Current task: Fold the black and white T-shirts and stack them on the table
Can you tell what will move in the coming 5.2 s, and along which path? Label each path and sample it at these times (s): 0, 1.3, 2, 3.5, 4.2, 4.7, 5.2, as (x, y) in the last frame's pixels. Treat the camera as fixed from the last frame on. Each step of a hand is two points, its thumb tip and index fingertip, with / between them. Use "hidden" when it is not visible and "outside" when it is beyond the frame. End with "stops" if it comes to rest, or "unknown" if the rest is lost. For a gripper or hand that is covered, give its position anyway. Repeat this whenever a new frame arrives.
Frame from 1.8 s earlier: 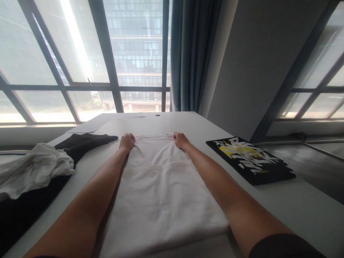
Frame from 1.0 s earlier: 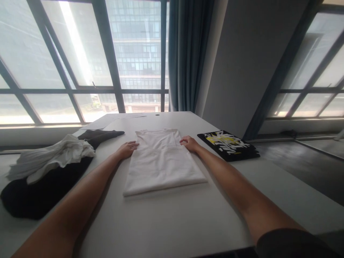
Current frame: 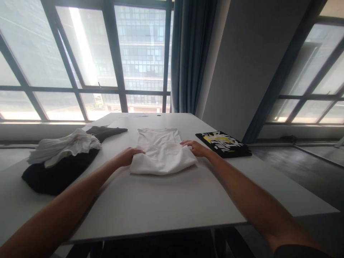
folded white T-shirt: (161, 152) (156, 156) (150, 158) (153, 156) (154, 157) (150, 158) (155, 154)
left hand: (141, 159)/(145, 156) (146, 148)/(144, 147) (137, 151)/(134, 146) (127, 148)/(126, 149) (124, 145)/(124, 147) (126, 148)/(128, 145) (140, 147)/(141, 144)
right hand: (183, 152)/(180, 150) (174, 148)/(171, 143) (153, 151)/(155, 144) (135, 142)/(133, 141) (127, 145)/(130, 142) (148, 146)/(149, 141) (168, 141)/(174, 136)

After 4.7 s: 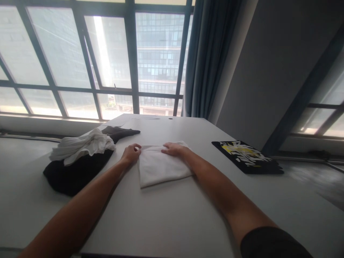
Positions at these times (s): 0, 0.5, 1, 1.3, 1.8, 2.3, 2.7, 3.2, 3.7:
folded white T-shirt: (163, 164) (169, 161) (167, 160) (169, 159) (172, 157) (176, 151) (183, 150) (186, 140) (194, 133)
left hand: (140, 151)/(141, 149) (155, 152)/(154, 149) (151, 152)/(142, 147) (155, 152)/(148, 145) (164, 164)/(161, 154) (162, 164)/(159, 154) (157, 158)/(155, 153) stops
right hand: (162, 152)/(162, 146) (183, 148)/(189, 143) unknown

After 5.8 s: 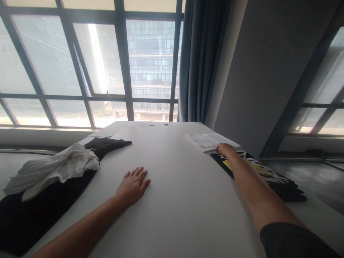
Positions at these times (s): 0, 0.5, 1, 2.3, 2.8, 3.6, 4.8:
folded white T-shirt: (211, 141) (217, 144) (221, 147) (226, 147) stops
wrinkled off-white T-shirt: (56, 167) (56, 167) (56, 167) hidden (168, 163) (147, 156) (161, 171)
right hand: (218, 151)/(217, 150) (221, 153)/(223, 151) (224, 158)/(227, 155) (185, 158)/(183, 153) (171, 159)/(171, 155) (203, 151)/(201, 150) (209, 139)/(211, 141)

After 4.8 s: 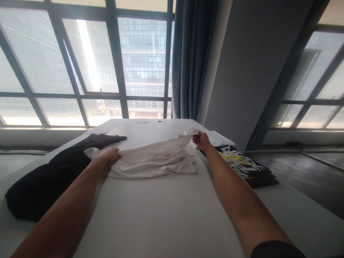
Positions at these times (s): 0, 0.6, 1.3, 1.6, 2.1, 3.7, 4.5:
wrinkled off-white T-shirt: (153, 159) (153, 150) (151, 153) (151, 149) (151, 149) (146, 160) (146, 162)
left hand: (122, 159)/(119, 154) (120, 133)/(119, 132) (122, 156)/(121, 149) (127, 150)/(124, 145) (114, 144)/(115, 144) (100, 167)/(105, 159) unknown
right hand: (195, 131)/(196, 133) (184, 124)/(186, 121) (174, 150)/(176, 144) (175, 145)/(176, 142) (183, 149)/(183, 147) (189, 153)/(190, 153) (197, 144)/(198, 145)

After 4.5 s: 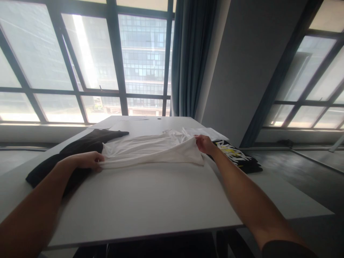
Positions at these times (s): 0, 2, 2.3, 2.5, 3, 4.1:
wrinkled off-white T-shirt: (150, 151) (145, 167) (145, 167) (145, 165) (149, 161) (148, 158)
right hand: (195, 137)/(196, 138) (175, 134)/(177, 133) (173, 133)/(173, 132) (177, 129)/(176, 128) (181, 123)/(180, 117) (179, 144)/(177, 143)

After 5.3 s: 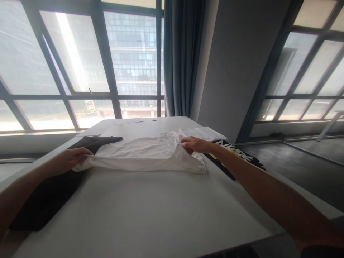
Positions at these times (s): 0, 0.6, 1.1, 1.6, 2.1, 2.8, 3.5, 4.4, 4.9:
wrinkled off-white T-shirt: (144, 154) (146, 151) (146, 151) (148, 157) (148, 158) (147, 158) (149, 159) (143, 163) (144, 162)
left hand: (89, 157)/(91, 157) (100, 156)/(94, 158) (89, 155)/(88, 157) (90, 175)/(94, 164) (95, 174)/(93, 171) (88, 155)/(87, 156) (108, 155)/(106, 156) (105, 153)/(104, 153) (110, 145)/(108, 145)
right hand: (180, 147)/(181, 150) (181, 153)/(192, 159) (196, 154)/(196, 152) (205, 161)/(201, 156) (211, 165)/(204, 158) (206, 163)/(202, 158) (186, 143)/(189, 144) (178, 138)/(180, 137) (179, 137)/(178, 133)

